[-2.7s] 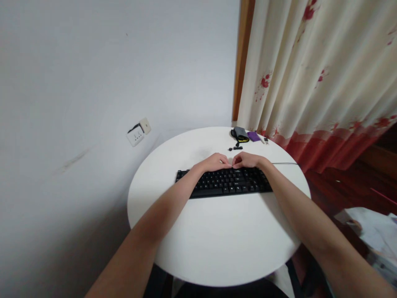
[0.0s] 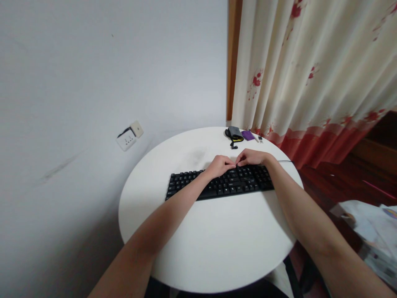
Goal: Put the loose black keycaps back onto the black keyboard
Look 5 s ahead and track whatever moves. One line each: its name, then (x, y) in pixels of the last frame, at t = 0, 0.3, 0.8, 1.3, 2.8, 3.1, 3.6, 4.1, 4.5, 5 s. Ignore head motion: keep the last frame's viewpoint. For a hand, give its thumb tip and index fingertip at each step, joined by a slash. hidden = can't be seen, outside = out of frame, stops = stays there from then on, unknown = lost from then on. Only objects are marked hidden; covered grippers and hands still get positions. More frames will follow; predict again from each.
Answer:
black keycap: (236, 147) (236, 147) (236, 147) (236, 147) (236, 147) (236, 147) (237, 148) (239, 155) (244, 162) (245, 163)
left hand: (236, 167)/(237, 168) (234, 167)/(236, 166) (235, 168)/(235, 170) (234, 168)/(235, 170) (232, 161)/(232, 162) (233, 151)/(231, 144) (237, 150)/(239, 149) (239, 159)/(240, 157) (244, 163)/(243, 162) (245, 166)/(244, 166)
right hand: (239, 167)/(236, 167) (239, 167)/(236, 167) (239, 167)/(237, 166) (240, 167)/(237, 166) (237, 166)/(238, 165) (236, 153)/(241, 158) (240, 153)/(241, 154) (238, 159)/(239, 155) (247, 162)/(243, 162) (248, 164)/(244, 163)

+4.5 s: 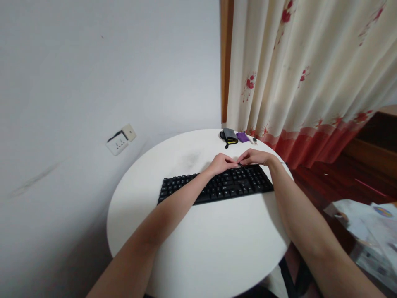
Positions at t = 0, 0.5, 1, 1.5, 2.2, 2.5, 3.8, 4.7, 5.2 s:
black wired keyboard: (217, 185) (217, 185) (217, 185) (217, 185) (217, 185) (217, 185) (217, 185) (209, 187) (226, 175)
left hand: (238, 166)/(237, 165) (240, 170)/(238, 169) (238, 169)/(237, 169) (238, 168)/(236, 169) (239, 170)/(236, 169) (237, 168)/(234, 169) (203, 170)/(206, 169) (165, 206)/(161, 184) (188, 194)/(182, 173)
right hand: (241, 166)/(238, 165) (242, 167)/(238, 166) (241, 169)/(238, 167) (242, 170)/(239, 168) (242, 171)/(239, 169) (241, 171)/(239, 169) (244, 163)/(240, 163) (247, 172)/(245, 168) (260, 180)/(260, 166)

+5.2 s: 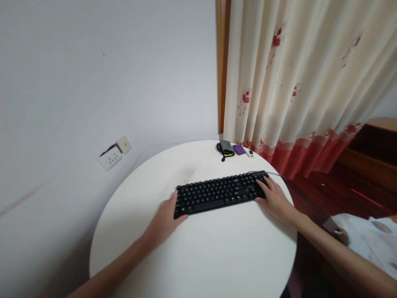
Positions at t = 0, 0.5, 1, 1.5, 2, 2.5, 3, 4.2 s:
black wired keyboard: (223, 192) (240, 170) (243, 169) stops
left hand: (184, 214)/(178, 190) (211, 183)/(206, 166) (201, 197)/(192, 178) (199, 227)/(193, 202) (200, 219)/(199, 196) (202, 218)/(199, 197) (186, 174)/(190, 172) (191, 181)/(195, 179)
right hand: (259, 196)/(258, 181) (268, 174)/(268, 162) (233, 191)/(232, 176) (208, 219)/(206, 202) (208, 217)/(204, 199) (211, 215)/(208, 198) (205, 186)/(202, 191) (258, 162)/(261, 159)

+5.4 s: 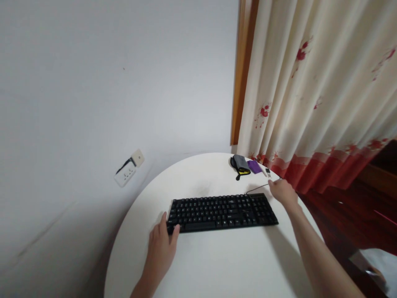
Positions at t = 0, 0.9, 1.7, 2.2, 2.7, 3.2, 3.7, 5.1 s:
black wired keyboard: (223, 212) (221, 215) (221, 217) (203, 216) (178, 208) (176, 208) (176, 208) (178, 205)
bunch of gray and purple cloths and cleaning tools: (245, 166) (201, 171) (173, 179) stops
left hand: (177, 225)/(168, 211) (181, 235)/(174, 216) (181, 236)/(174, 218) (157, 228)/(152, 216) (134, 218)/(129, 212) (198, 248)/(190, 223) (219, 266)/(217, 237) (142, 226)/(125, 218)
right hand: (268, 180)/(271, 185) (201, 173)/(207, 168) (240, 186)/(245, 179) (240, 203)/(243, 194) unknown

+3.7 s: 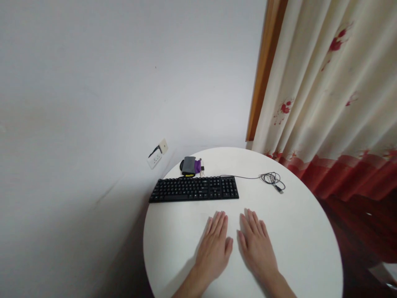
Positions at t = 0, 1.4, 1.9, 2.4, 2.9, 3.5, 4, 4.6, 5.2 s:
black wired keyboard: (195, 189) (196, 188) (195, 188) (196, 187) (196, 187) (217, 196) (243, 198) stops
left hand: (229, 240)/(229, 217) (168, 200)/(155, 192) (170, 198)/(156, 190) (162, 194)/(155, 193) (162, 192)/(155, 190) (180, 213)/(174, 201) (197, 207)/(197, 198) (199, 187)/(198, 192) (207, 181)/(206, 188)
right hand: (241, 233)/(241, 216) (239, 228)/(243, 209) (239, 217)/(243, 200) (241, 217)/(246, 201) (238, 212)/(245, 197) (255, 201)/(259, 192) (296, 203)/(296, 199) (306, 182)/(303, 181) (264, 171)/(280, 151)

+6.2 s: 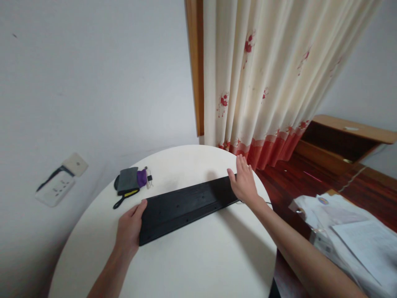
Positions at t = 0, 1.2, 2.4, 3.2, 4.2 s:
black wired keyboard: (192, 205) (195, 193) (198, 217) (195, 213) (204, 200)
left hand: (148, 201)/(149, 207) (131, 218)/(137, 206) (145, 243)/(131, 230) (158, 242)/(141, 224) (148, 216)/(146, 209)
right hand: (230, 171)/(237, 157) (253, 176)/(246, 175) (238, 171)/(238, 169) (235, 196)/(237, 184) (238, 176)/(239, 176)

